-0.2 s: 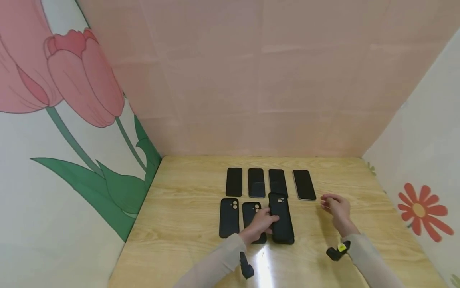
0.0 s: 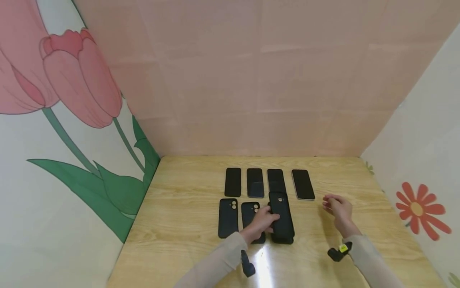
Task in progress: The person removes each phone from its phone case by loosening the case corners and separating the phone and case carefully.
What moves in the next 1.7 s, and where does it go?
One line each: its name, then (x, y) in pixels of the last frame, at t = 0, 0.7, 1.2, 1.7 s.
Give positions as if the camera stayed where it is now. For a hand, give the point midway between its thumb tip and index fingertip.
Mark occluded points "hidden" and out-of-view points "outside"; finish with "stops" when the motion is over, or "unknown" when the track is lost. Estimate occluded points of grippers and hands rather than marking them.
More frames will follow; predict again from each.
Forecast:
black phone case: (281, 215) (297, 217) (305, 222) (310, 226)
left hand: (288, 213) (302, 215) (311, 219) (314, 223)
right hand: (336, 198) (346, 200) stops

